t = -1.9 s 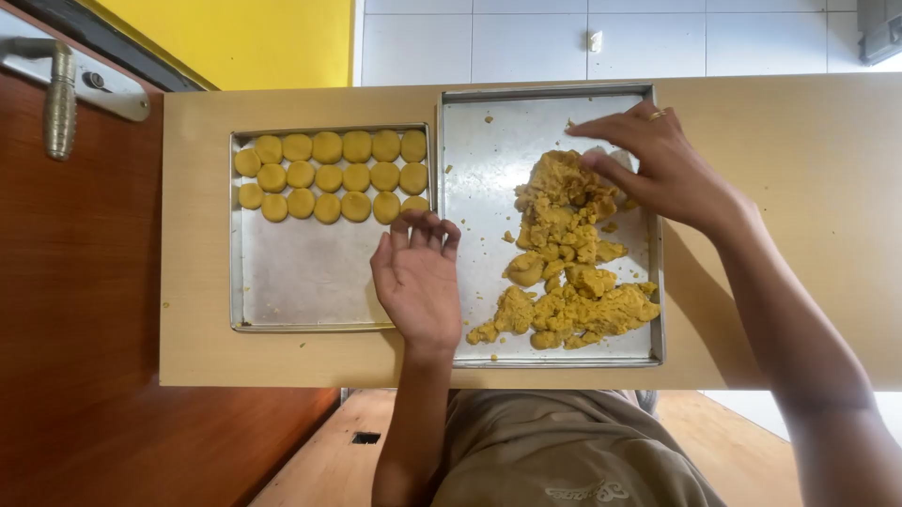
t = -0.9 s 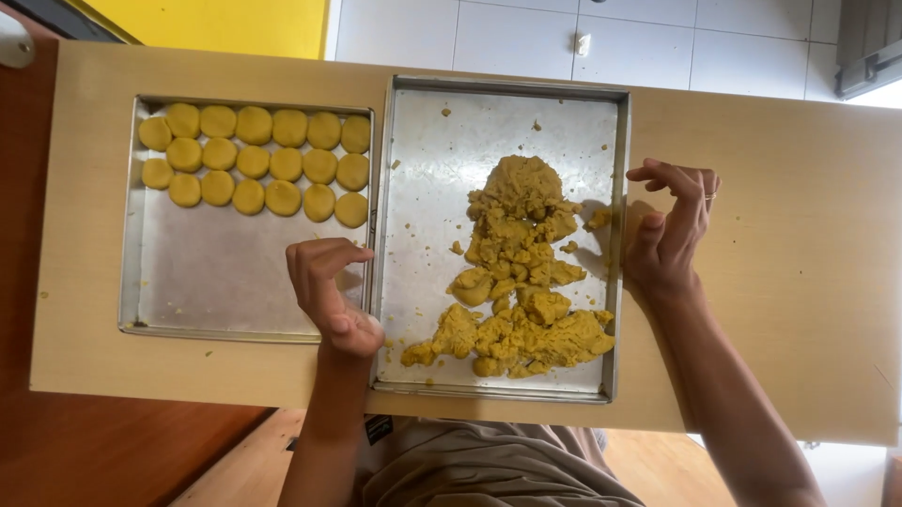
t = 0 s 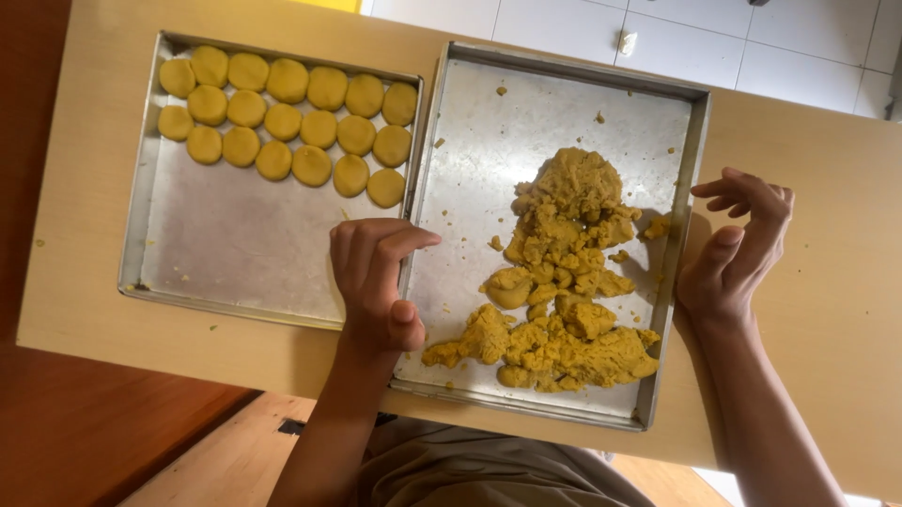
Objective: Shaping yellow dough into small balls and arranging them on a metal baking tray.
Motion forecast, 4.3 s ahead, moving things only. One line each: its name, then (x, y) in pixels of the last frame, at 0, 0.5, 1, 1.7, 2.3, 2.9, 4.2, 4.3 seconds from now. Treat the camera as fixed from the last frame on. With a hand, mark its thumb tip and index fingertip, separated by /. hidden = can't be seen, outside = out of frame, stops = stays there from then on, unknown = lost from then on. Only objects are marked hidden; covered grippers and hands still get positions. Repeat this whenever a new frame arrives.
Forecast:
left hand: (402, 312)/(430, 242) (442, 304)/(456, 245) (440, 198)/(495, 200) (480, 254)/(507, 251) (474, 270)/(509, 277) (426, 169)/(473, 186) (422, 158)/(467, 182) (421, 158)/(466, 181)
right hand: (733, 233)/(726, 182) (731, 234)/(724, 186) (717, 229)/(715, 186) (694, 225)/(695, 188) (685, 217)/(684, 185) (604, 214)/(574, 160) (595, 189)/(589, 164) (595, 197)/(588, 165)

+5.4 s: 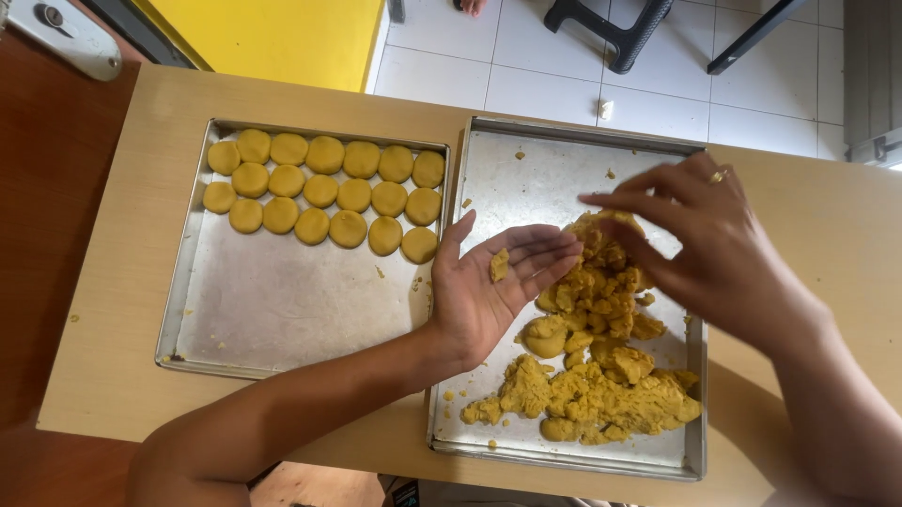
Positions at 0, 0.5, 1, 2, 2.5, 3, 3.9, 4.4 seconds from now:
small yellow dough ball: (499, 265) (495, 261) (497, 261) (500, 260) (511, 269) (507, 276) (500, 283) (496, 287)
left hand: (474, 212)/(554, 231) (468, 210)/(548, 230) (471, 210)/(547, 230) (472, 212)/(550, 222) (492, 216)/(569, 233) (487, 214)/(563, 236) (466, 204)/(563, 231) (467, 209)/(558, 227)
right hand: (613, 237)/(593, 198) (631, 231)/(605, 209) (636, 226)/(623, 220) (565, 266)/(571, 249) (552, 309)/(501, 277) (536, 296)/(518, 277) (515, 325)/(490, 289) (522, 311)/(497, 276)

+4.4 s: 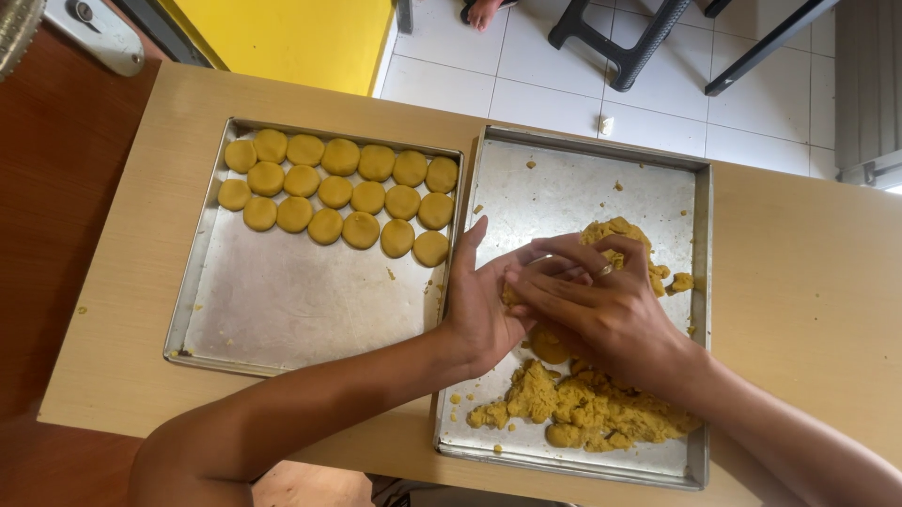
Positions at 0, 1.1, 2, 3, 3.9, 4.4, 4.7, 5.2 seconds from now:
small yellow dough ball: (509, 294) (536, 316) (511, 292) (503, 284) (504, 285) (504, 286) (503, 284) (505, 291)
left hand: (482, 218)/(570, 238) (497, 220)/(587, 254) (481, 218)/(573, 237) (471, 216)/(555, 231) (471, 217)/(556, 235) (471, 217)/(555, 235) (470, 217)/(553, 233) (477, 218)/(574, 243)
right hand: (533, 319)/(511, 283) (546, 340)/(530, 301) (624, 226)/(600, 199) (620, 248)/(609, 227) (616, 245)/(618, 223) (608, 230)/(618, 223) (607, 231)/(605, 214) (512, 330)/(503, 293)

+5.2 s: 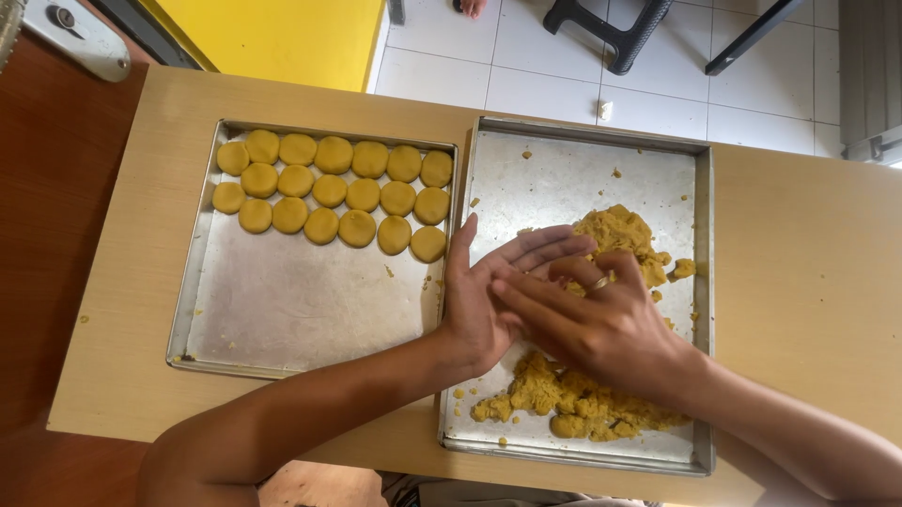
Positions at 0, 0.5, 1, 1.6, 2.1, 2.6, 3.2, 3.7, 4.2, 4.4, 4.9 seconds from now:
left hand: (471, 215)/(572, 236) (472, 215)/(556, 236) (471, 218)/(557, 236) (472, 218)/(557, 235) (474, 218)/(554, 231) (480, 217)/(572, 238) (498, 222)/(568, 241) (505, 228)/(574, 246) (525, 231)/(604, 227) (530, 235)/(607, 233) (616, 333)/(636, 234)
right hand: (511, 326)/(501, 289) (538, 313)/(520, 295) (610, 237)/(593, 224) (608, 234)/(601, 226) (576, 278)/(562, 253) (536, 345)/(502, 305) (531, 312)/(524, 278) (522, 333)/(505, 317) (483, 379)/(439, 236) (524, 378)/(482, 268) (503, 470)/(438, 270)

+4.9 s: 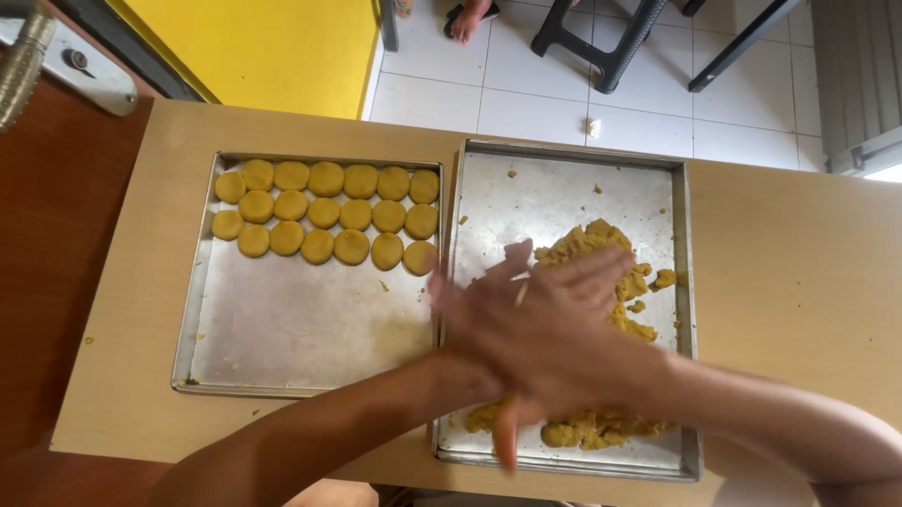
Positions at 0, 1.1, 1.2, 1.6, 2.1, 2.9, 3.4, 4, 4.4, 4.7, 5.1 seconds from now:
left hand: (588, 336)/(610, 245) (464, 236)/(603, 252) (462, 256)/(598, 264) (454, 261)/(579, 263) (408, 262)/(520, 255) (471, 256)/(585, 256) (469, 281)/(603, 283) (434, 321)/(591, 330) (492, 273)/(607, 274) (487, 256)/(624, 262) (504, 248)/(635, 263)
right hand: (487, 468)/(427, 282) outside/(393, 438) (538, 482)/(439, 336) (548, 494)/(450, 336) (638, 436)/(782, 419) (498, 468)/(437, 299) (524, 501)/(427, 389) (518, 486)/(442, 308) (518, 491)/(432, 320) (531, 462)/(465, 249) (536, 475)/(451, 270)

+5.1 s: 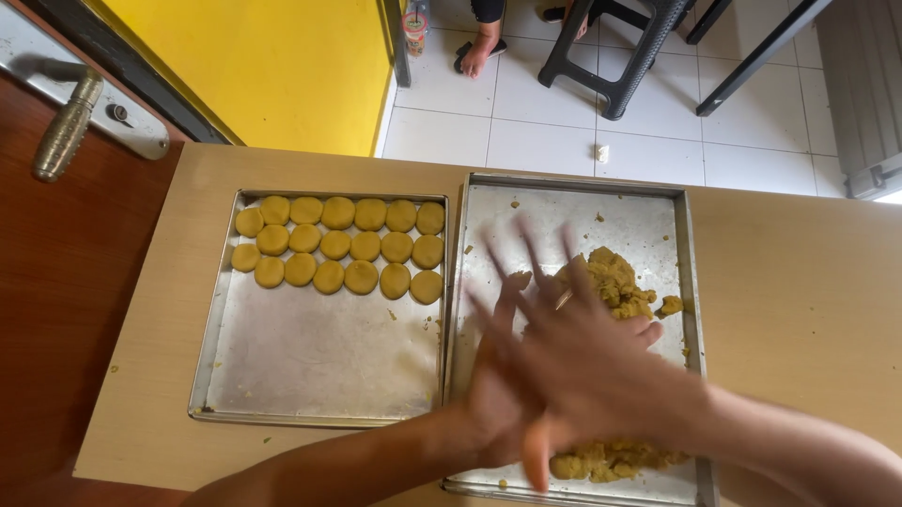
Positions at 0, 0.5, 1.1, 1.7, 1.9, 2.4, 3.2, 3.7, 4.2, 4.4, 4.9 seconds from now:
small yellow dough ball: hidden hidden hidden (523, 353) (517, 350) (522, 352) (519, 352) (524, 355) (559, 368) hidden hidden
left hand: (497, 271)/(628, 284) (492, 254)/(632, 284) (469, 271)/(567, 254) (465, 268)/(582, 274) (462, 266)/(582, 269) (468, 265)/(587, 268) (464, 265)/(585, 268) (468, 270)/(587, 271) (504, 268)/(615, 300) (510, 298)/(584, 251) (492, 271)/(617, 264)
right hand: (526, 491)/(448, 292) outside/(390, 423) (559, 501)/(466, 326) (611, 499)/(550, 325) outside/(883, 403) outside/(878, 413) outside/(891, 407) outside/(821, 443) (568, 469)/(531, 287) outside/(462, 373) (546, 472)/(493, 295)

